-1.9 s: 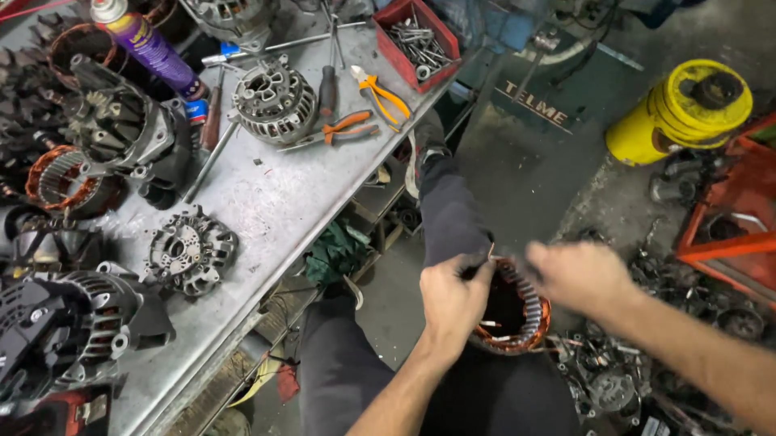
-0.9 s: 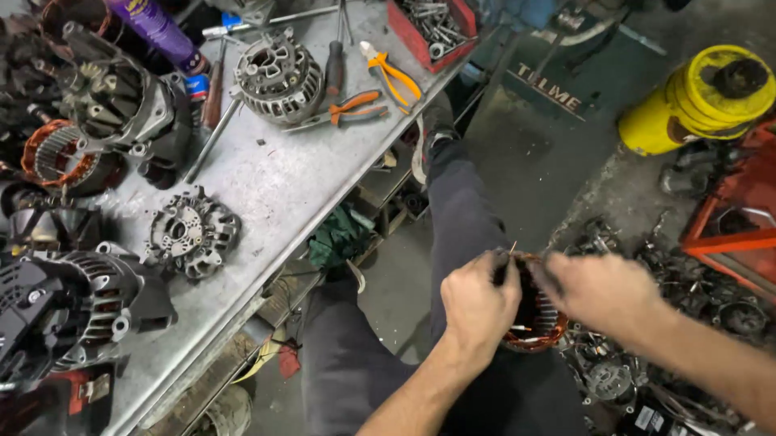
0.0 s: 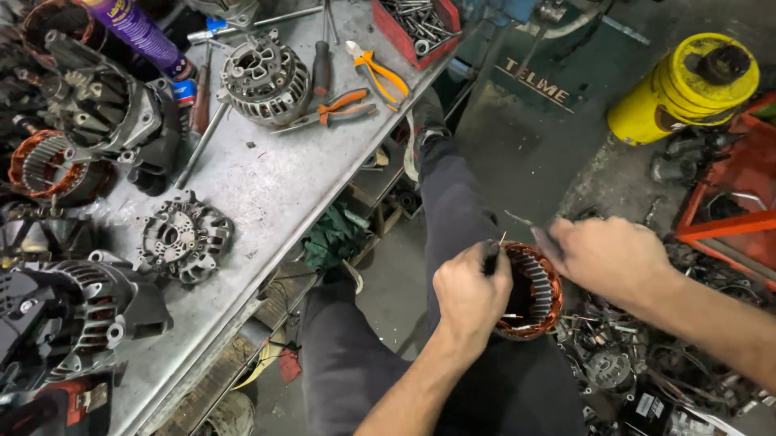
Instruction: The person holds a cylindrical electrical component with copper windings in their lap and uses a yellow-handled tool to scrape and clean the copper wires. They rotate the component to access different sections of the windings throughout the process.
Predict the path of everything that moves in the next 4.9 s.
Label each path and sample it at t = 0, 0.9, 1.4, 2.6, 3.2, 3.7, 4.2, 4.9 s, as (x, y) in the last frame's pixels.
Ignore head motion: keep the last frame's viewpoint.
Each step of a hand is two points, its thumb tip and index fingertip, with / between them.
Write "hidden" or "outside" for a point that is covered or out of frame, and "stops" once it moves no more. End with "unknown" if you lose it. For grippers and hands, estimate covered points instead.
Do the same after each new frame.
copper-wound stator ring: (521, 291) (516, 294) (503, 293) (475, 323) (469, 324) stops
yellow-handled knife: (541, 233) (527, 251) (516, 233) (490, 239) (491, 265) (487, 240) (492, 212) (492, 247)
left hand: (500, 250)/(497, 245) (492, 251)/(488, 245) (479, 251)/(474, 244) (466, 282)/(467, 269) (459, 283)/(461, 272) stops
right hand: (539, 241)/(570, 242) (526, 259)/(551, 249) (517, 238)/(544, 233) (493, 245)/(518, 234) (512, 270)/(506, 246) (504, 260)/(505, 231) (496, 221)/(526, 211) (489, 252)/(515, 239)

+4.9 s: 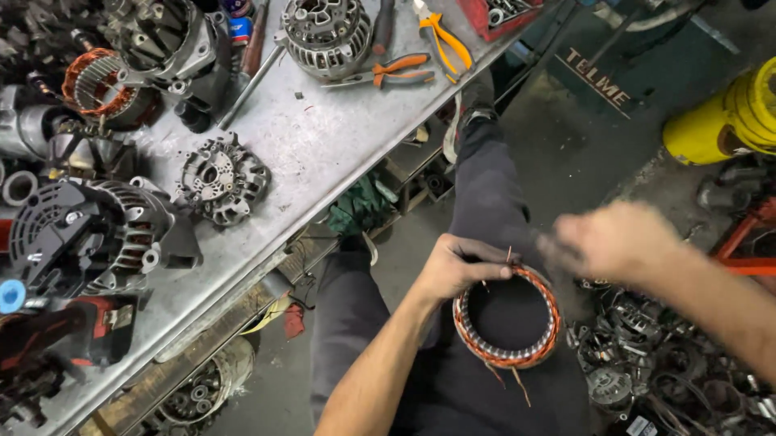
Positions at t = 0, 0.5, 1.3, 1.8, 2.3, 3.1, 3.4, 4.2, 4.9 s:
copper-wound stator ring: (507, 315) (507, 310) (510, 308) (518, 309) (523, 311) (542, 322) (543, 323) (550, 321) (539, 313)
yellow-handled knife: (548, 245) (541, 258) (557, 235) (562, 247) (566, 249) (577, 253) (578, 262) (589, 237) (570, 217)
left hand: (505, 273)/(507, 260) (506, 269)/(508, 254) (510, 267)/(512, 253) (521, 266)/(522, 252) (524, 267)/(523, 256) (545, 276)/(546, 264) (544, 278)/(547, 266) (548, 273)/(546, 261) (536, 266)/(534, 254)
right hand: (545, 249)/(574, 241) (543, 266)/(572, 254) (555, 241)/(589, 239) (562, 261)/(591, 252) (562, 258)/(586, 252) (578, 262)/(614, 261) (577, 271)/(608, 266) (580, 255)/(617, 264) (586, 243)/(599, 226)

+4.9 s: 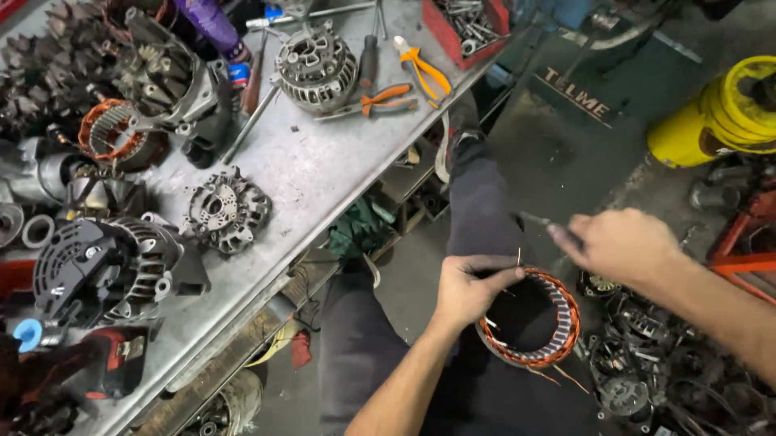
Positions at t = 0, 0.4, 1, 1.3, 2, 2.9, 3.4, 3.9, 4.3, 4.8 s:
copper-wound stator ring: (527, 317) (529, 313) (524, 317) (512, 315) (518, 312) (524, 297) (523, 299) (493, 303) (480, 308) (464, 301)
yellow-handled knife: (549, 224) (546, 262) (539, 265) (578, 273) (576, 297) (612, 318) (608, 288) (566, 257) (553, 261) (531, 252)
left hand: (520, 272)/(518, 261) (518, 267)/(514, 258) (519, 270)/(516, 262) (510, 268)/(511, 253) (504, 251)/(516, 239) (520, 223)/(519, 209) (543, 295)/(513, 275) (525, 262)/(524, 262) (515, 273)/(496, 287) (515, 273)/(497, 286)
right hand: (567, 248)/(578, 230) (545, 258)/(584, 260) (538, 272)/(564, 271) (567, 278)/(577, 277) (557, 291)/(578, 265) (582, 301)/(578, 293) (580, 286)/(579, 276) (547, 265)/(541, 267) (557, 276)/(556, 271) (520, 268)/(514, 261)

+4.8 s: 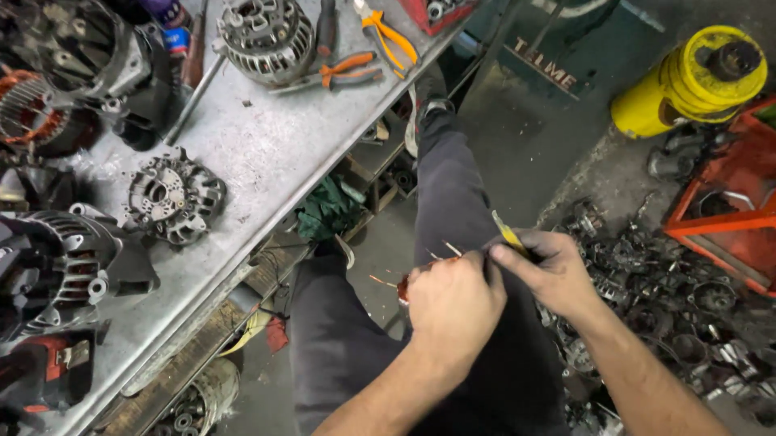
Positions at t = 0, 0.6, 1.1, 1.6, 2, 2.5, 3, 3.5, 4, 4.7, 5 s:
copper-wound stator ring: (443, 294) (448, 296) (466, 295) (463, 298) (463, 295) (461, 297) (458, 300) (455, 301) (456, 302) (463, 303) (464, 299)
yellow-handled knife: (510, 236) (533, 236) (557, 301) (553, 307) (558, 313) (539, 306) (535, 293) (545, 281) (548, 282) (571, 273) (560, 300)
left hand: (495, 262)/(476, 276) (509, 285)/(495, 297) (525, 298)/(514, 281) (519, 296)/(510, 290) (529, 293)/(508, 288) (528, 293)/(503, 306) (525, 292)/(502, 305) (525, 296)/(503, 310) (523, 295)/(502, 309) (527, 301)/(511, 306) (531, 303)/(511, 308)
right hand: (500, 254)/(493, 247) (534, 258)/(521, 251) (574, 309)/(576, 303) (567, 312)/(566, 303) (570, 312)/(576, 307) (556, 312)/(555, 300) (547, 305)/(552, 292) (558, 292)/(568, 293) (543, 283)/(557, 282) (569, 283)/(590, 286) (566, 303)/(581, 301)

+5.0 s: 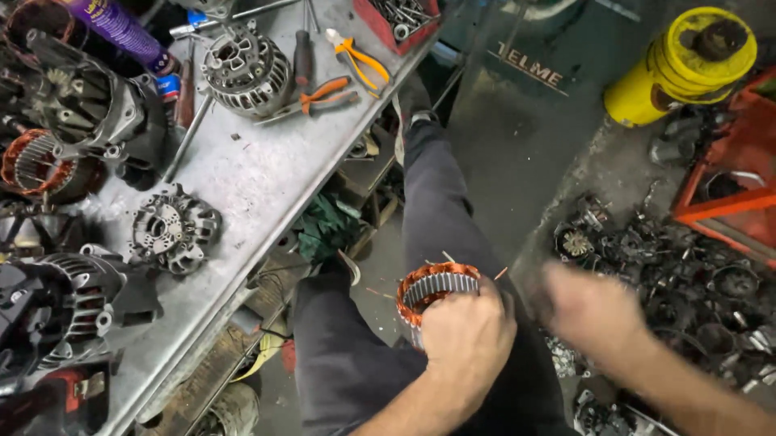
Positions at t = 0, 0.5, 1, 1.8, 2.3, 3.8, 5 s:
copper-wound stator ring: (439, 298) (436, 297) (435, 292) (422, 297) (415, 297) (450, 305) (454, 301)
yellow-handled knife: (536, 288) (518, 297) (507, 281) (501, 258) (503, 275) (564, 281) (547, 302)
left hand: (501, 294)/(484, 301) (498, 295)/(479, 302) (491, 284)/(474, 294) (473, 283)/(459, 299) (467, 285)/(451, 303) (509, 307)/(490, 283) (509, 312)/(496, 280)
right hand: (542, 291)/(555, 287) (529, 311)/(534, 297) (512, 292)/(521, 278) (500, 267)/(516, 267) (495, 276)/(511, 274) (557, 277)/(581, 282) (570, 311)/(559, 289)

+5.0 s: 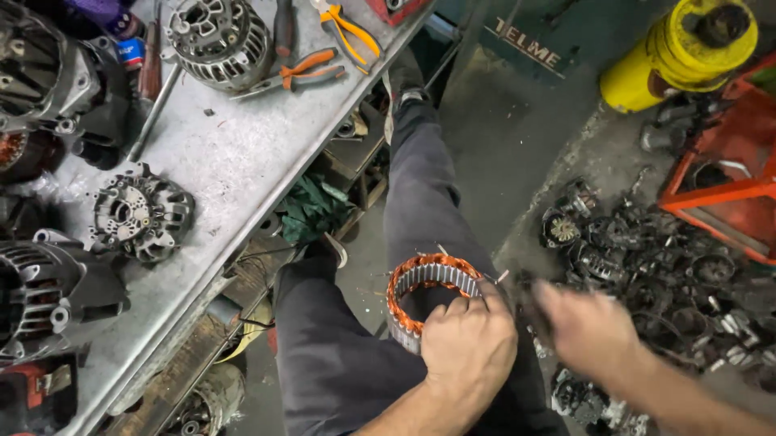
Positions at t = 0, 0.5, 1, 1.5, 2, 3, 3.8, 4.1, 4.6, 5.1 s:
copper-wound stator ring: (434, 300) (425, 300) (427, 301) (424, 293) (426, 294) (430, 296) (411, 292) (403, 293) (423, 293) (465, 298)
yellow-handled knife: (531, 303) (536, 255) (536, 264) (553, 232) (521, 266) (550, 275) (507, 275) (504, 237) (533, 203) (529, 310)
left hand: (491, 315)/(480, 280) (489, 299)/(470, 288) (491, 300)/(470, 286) (492, 284)/(475, 268) (478, 289)/(469, 285) (489, 303)/(473, 275) (471, 282)/(454, 294) (463, 280)/(444, 297) (458, 262)/(436, 272) (496, 261)/(439, 253)
right hand: (554, 313)/(545, 290) (525, 277)/(551, 286) (534, 269)/(560, 278) (556, 246)/(573, 250) (521, 276)/(543, 289) (544, 279)/(568, 292) (503, 281)/(522, 281) (507, 251)/(533, 259) (539, 215)/(557, 218) (484, 335)/(525, 276)

